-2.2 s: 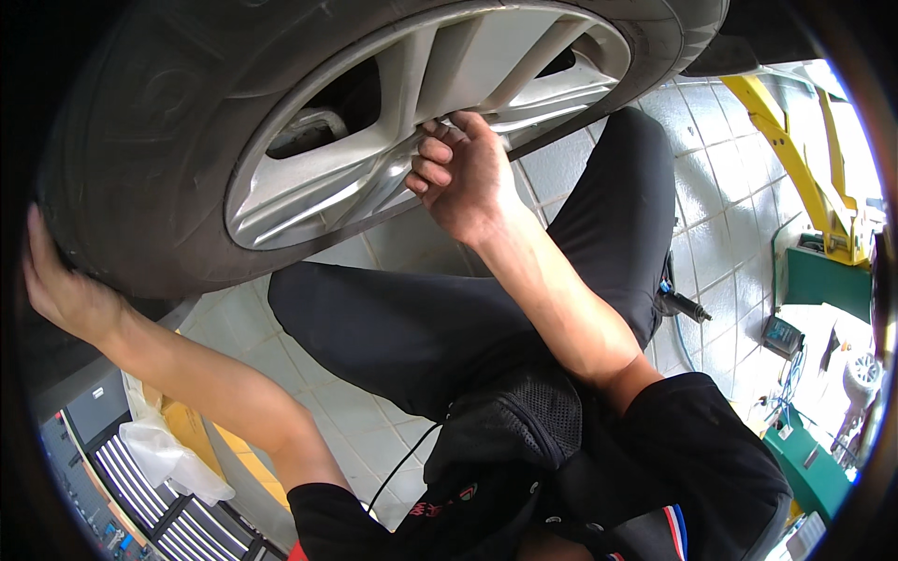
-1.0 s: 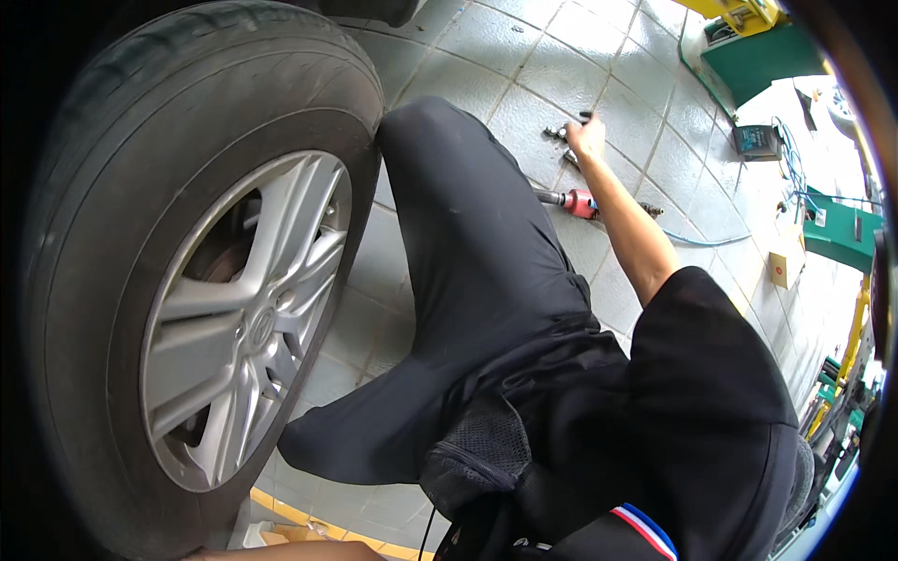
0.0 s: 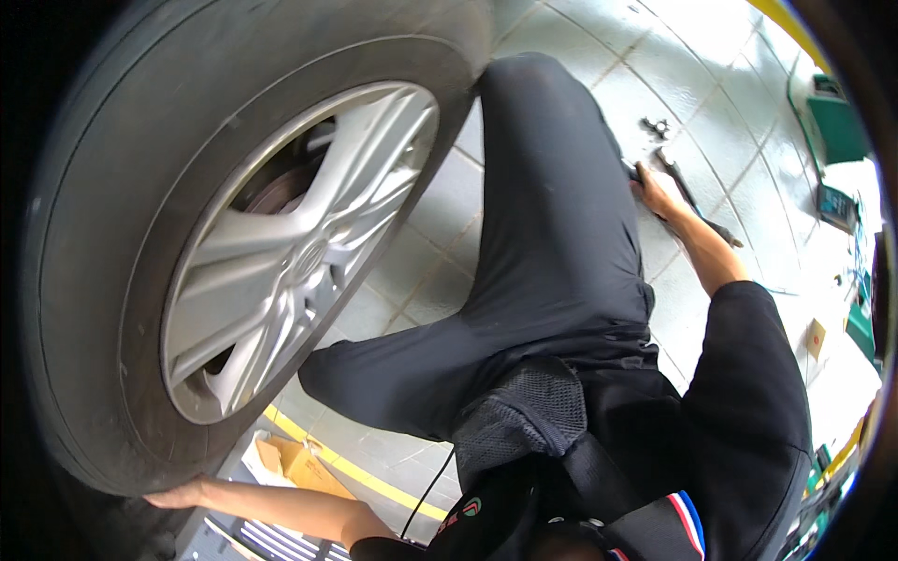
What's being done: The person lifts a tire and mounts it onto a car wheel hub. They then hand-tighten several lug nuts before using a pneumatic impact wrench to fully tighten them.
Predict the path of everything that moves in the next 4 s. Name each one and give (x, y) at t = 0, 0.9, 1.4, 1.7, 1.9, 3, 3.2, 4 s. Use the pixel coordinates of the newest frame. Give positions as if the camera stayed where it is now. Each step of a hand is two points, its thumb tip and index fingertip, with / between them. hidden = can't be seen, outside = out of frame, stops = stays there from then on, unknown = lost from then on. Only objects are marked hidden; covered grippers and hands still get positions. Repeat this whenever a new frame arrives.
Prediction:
dark deep socket: (633, 173) (630, 164) (651, 139) (453, 284) (322, 311) (278, 354) (268, 372) (276, 342)
red and black impact wrench: (682, 205) (672, 226) (680, 239) stops
left hand: (137, 483)/(124, 465) (130, 469)/(117, 460) (135, 474)/(123, 456) (137, 477)/(123, 453) (143, 498)/(132, 484) (298, 264)/(342, 258) (277, 290)/(322, 281) (287, 263)/(332, 239)
right hand: (632, 183)/(639, 168) (620, 172)/(631, 162) (639, 143)/(651, 145) (511, 255)/(516, 207) (357, 285)/(371, 251) (321, 271)/(331, 288) (327, 251)/(323, 303) (317, 248)/(326, 288)

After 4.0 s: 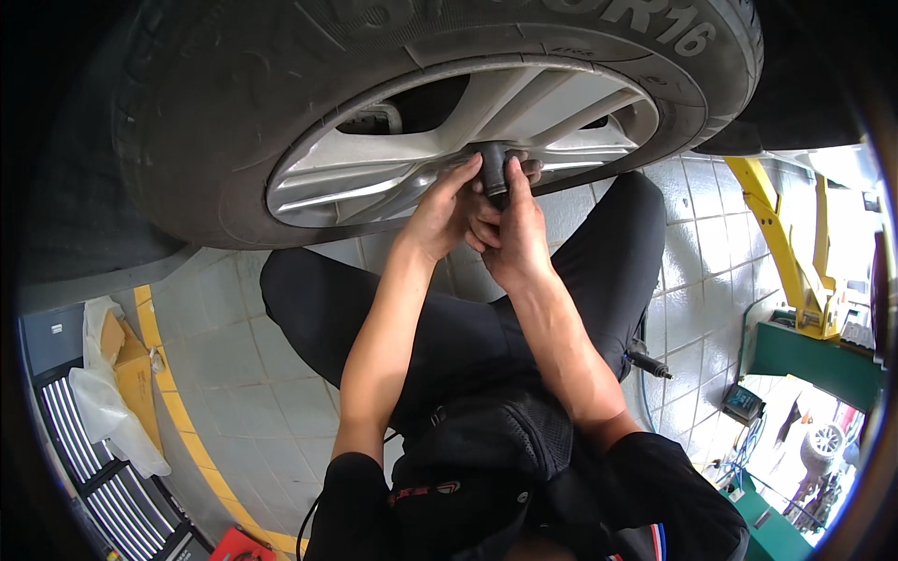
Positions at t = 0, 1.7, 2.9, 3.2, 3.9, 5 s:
dark deep socket: (494, 171) (497, 176) (488, 178) (492, 173) (490, 176) (516, 210)
left hand: (473, 144)/(503, 167) (487, 152)/(487, 190) (485, 146)/(486, 183) (481, 147)/(479, 187) (470, 155)/(484, 177) (517, 209)/(529, 218)
right hand: (517, 160)/(479, 190) (518, 164)/(487, 205) (509, 156)/(475, 196) (515, 161)/(477, 198) (517, 160)/(478, 202) (521, 240)/(507, 265)

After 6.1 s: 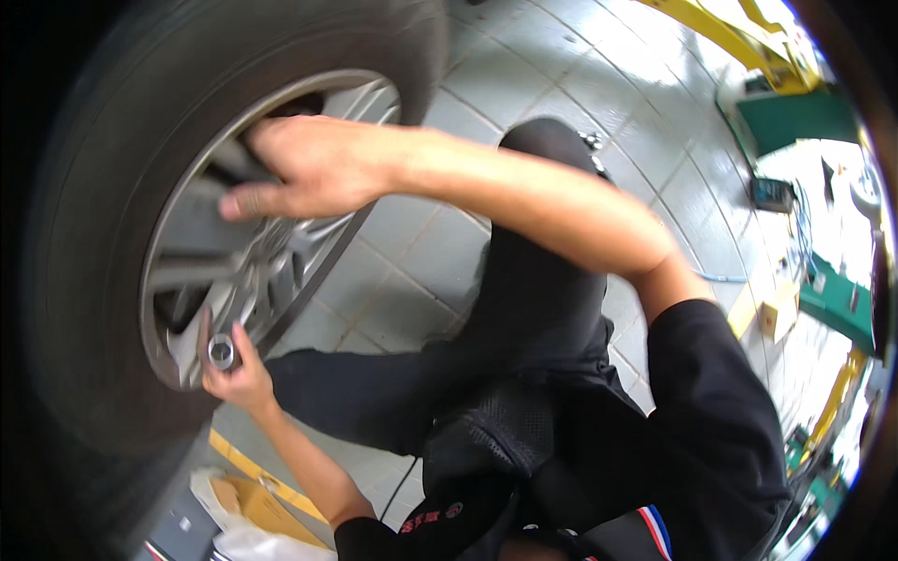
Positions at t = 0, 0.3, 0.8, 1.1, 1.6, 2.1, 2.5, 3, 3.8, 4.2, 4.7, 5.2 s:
dark deep socket: (222, 352) (280, 344) (317, 299) (380, 276) (381, 311) (348, 317) (330, 304) (345, 316) (356, 346) (373, 345) (373, 368) (376, 358)
chrome lug nut: hidden hidden (581, 147) (479, 207) (378, 306) (372, 297) (359, 243) (310, 200) (303, 198) (296, 202) (304, 198) (306, 196)
left hand: (230, 322)/(210, 317) (310, 325)/(295, 324) (318, 310)/(337, 297) (397, 274)/(400, 267) (402, 301)/(367, 283) (367, 299)/(351, 288) (344, 291)/(328, 272) (354, 303)/(350, 293) (392, 331)/(362, 304) (404, 316)/(368, 304) (397, 339)/(364, 331) (401, 329)/(369, 323)
right hand: (235, 217)/(268, 159) (586, 70)/(598, 63) (580, 151)/(582, 148) (484, 206)/(478, 198) (395, 303)/(378, 282) (378, 293)/(372, 285) (361, 245)/(359, 234) (308, 201)/(322, 188) (304, 187)/(292, 228) (305, 188)/(277, 228) (315, 185)/(293, 213) (309, 188)/(292, 217)

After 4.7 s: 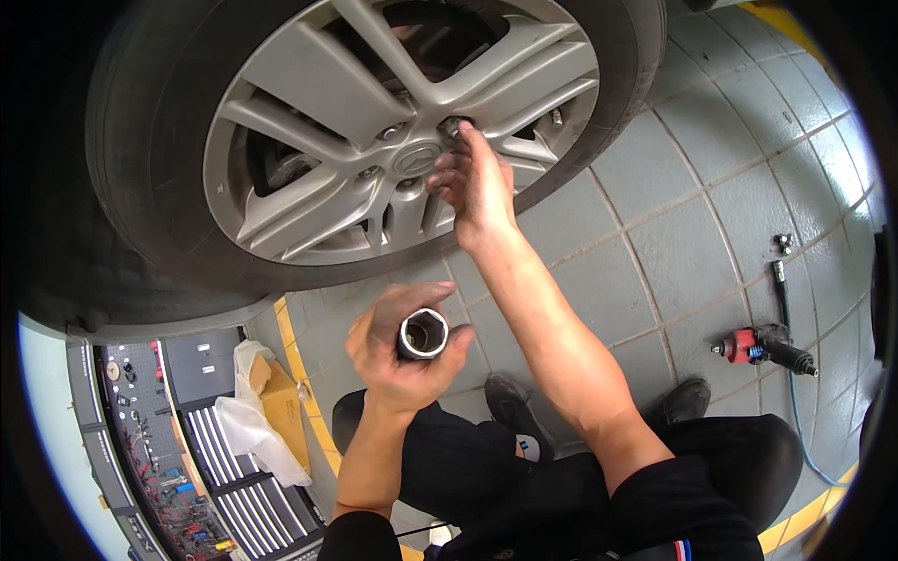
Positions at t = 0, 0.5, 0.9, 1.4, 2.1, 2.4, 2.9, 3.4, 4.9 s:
dark deep socket: (422, 335) (433, 327) (431, 318) (431, 313) (440, 314) (439, 330) (423, 354) hidden (399, 363)
chrome lug nut: hidden hidden hidden hidden (782, 242) (781, 238) (521, 191) (458, 162) (459, 158)
left hand: (473, 323)/(437, 287) (484, 315)/(448, 281) (477, 307)/(443, 272) (476, 304)/(443, 268) (470, 304)/(452, 268) (478, 319)/(451, 279) (478, 344)/(436, 309) unknown
right hand: (474, 126)/(441, 147) (468, 128)/(438, 148) (468, 124)/(436, 143) (470, 127)/(430, 142) (771, 247)/(788, 247) (776, 223)/(780, 227) (534, 169)/(504, 195) (453, 165)/(467, 165) (474, 154)/(449, 174)

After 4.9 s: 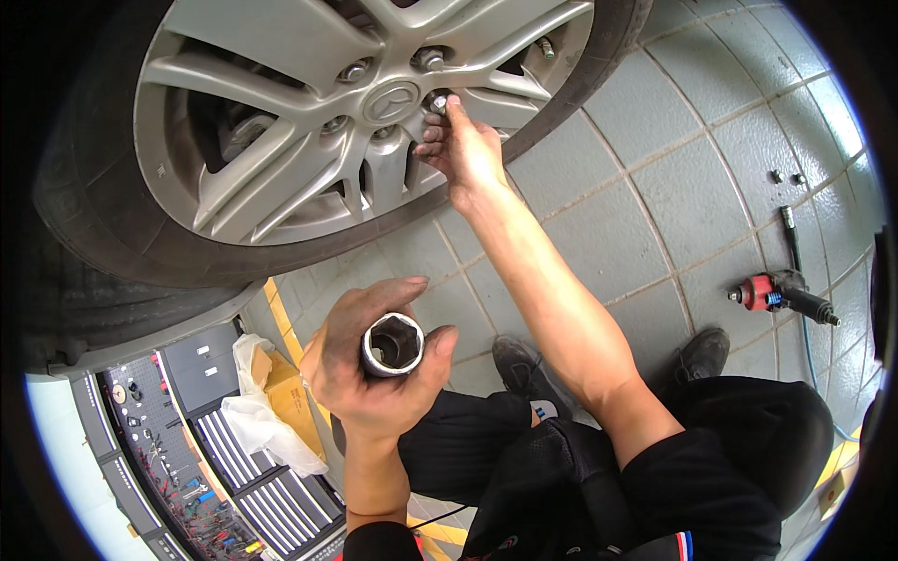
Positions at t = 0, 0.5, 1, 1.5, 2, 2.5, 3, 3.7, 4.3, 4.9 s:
dark deep socket: (391, 346) (396, 339) (396, 333) (402, 326) (400, 328) (402, 326) (398, 322) stops
left hand: (458, 324)/(400, 290) (464, 320)/(404, 283) (464, 312)/(406, 277) (466, 308)/(411, 273) (466, 308)/(406, 275) (466, 306)/(409, 267) stops
right hand: (455, 97)/(429, 122) (437, 100)/(423, 126) (457, 98)/(418, 132) (450, 96)/(426, 121) (437, 104)/(413, 135) (461, 100)/(424, 126) (444, 100)/(423, 121) (454, 105)/(424, 122) stops

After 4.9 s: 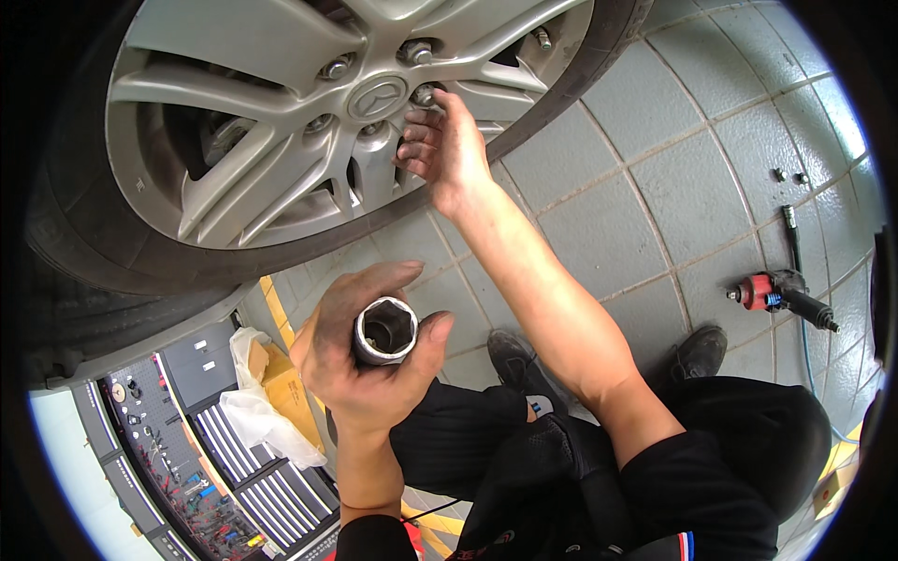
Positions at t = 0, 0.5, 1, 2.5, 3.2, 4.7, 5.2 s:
dark deep socket: (384, 332) (392, 327) (395, 321) (404, 316) (372, 340) (393, 333) (400, 326)
chrome lug nut: (779, 175) (779, 175) (779, 175) (537, 121) (352, 150) (353, 147) (332, 158)
left hand: (455, 313)/(393, 275) (453, 310)/(402, 272) (455, 304)/(403, 265) (466, 297)/(416, 260) (431, 323)/(375, 291) (449, 318)/(399, 280) (444, 315)/(405, 275)
right hand: (442, 98)/(408, 114) (435, 98)/(407, 112) (436, 95)/(404, 113) (527, 125)/(509, 129) (379, 148)/(397, 139) (389, 124)/(365, 156) (387, 133)/(372, 157)

